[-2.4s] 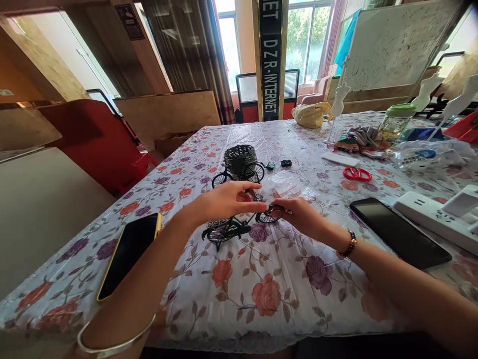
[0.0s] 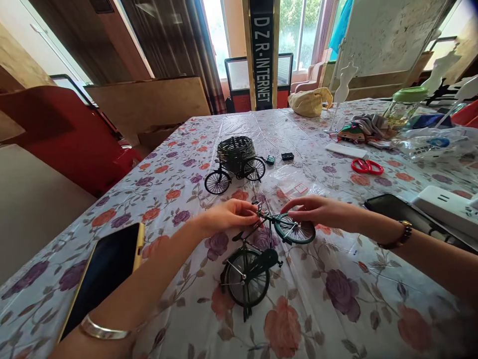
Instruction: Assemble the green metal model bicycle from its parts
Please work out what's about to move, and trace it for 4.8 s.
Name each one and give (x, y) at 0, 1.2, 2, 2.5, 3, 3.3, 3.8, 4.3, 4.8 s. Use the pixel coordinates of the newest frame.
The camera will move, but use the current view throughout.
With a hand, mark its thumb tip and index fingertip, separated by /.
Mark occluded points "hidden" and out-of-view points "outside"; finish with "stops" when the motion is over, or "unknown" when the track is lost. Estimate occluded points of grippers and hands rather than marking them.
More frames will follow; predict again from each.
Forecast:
green metal model bicycle: (260, 249) (266, 254) (267, 253) (267, 252) stops
thin silver metal rod: hidden (285, 195) (269, 221) (270, 220) (270, 219) (270, 220) (269, 220) (271, 218) (273, 217)
right hand: (288, 215)/(280, 217) (296, 199)/(296, 207) (286, 224)/(285, 225) (292, 224)/(287, 224) (289, 224)/(286, 227) (292, 228)/(287, 228) (303, 243)/(292, 234) (293, 223)/(288, 226) (298, 223)/(291, 225)

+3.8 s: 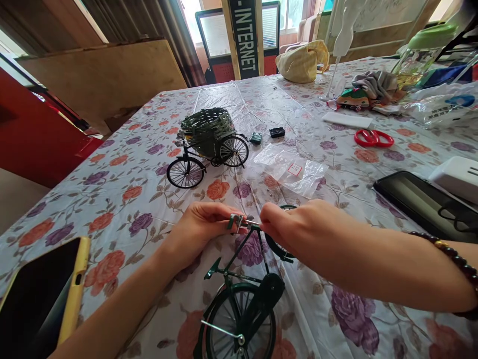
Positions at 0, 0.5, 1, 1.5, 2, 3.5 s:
green metal model bicycle: (254, 271) (255, 272) (255, 274) (255, 276) (256, 281) (255, 282)
thin silver metal rod: (253, 223) (255, 222) (258, 221) (256, 225) (256, 230) (256, 233)
left hand: (242, 226)/(240, 222) (243, 230)/(247, 217) (245, 227)/(248, 221) (241, 233)/(251, 222) (244, 237)/(248, 224) (239, 233)/(245, 230)
right hand: (300, 251)/(285, 242) (286, 226)/(278, 231) (292, 227)/(283, 232) (293, 235)/(284, 242) (310, 253)/(286, 253) (312, 249)/(287, 256)

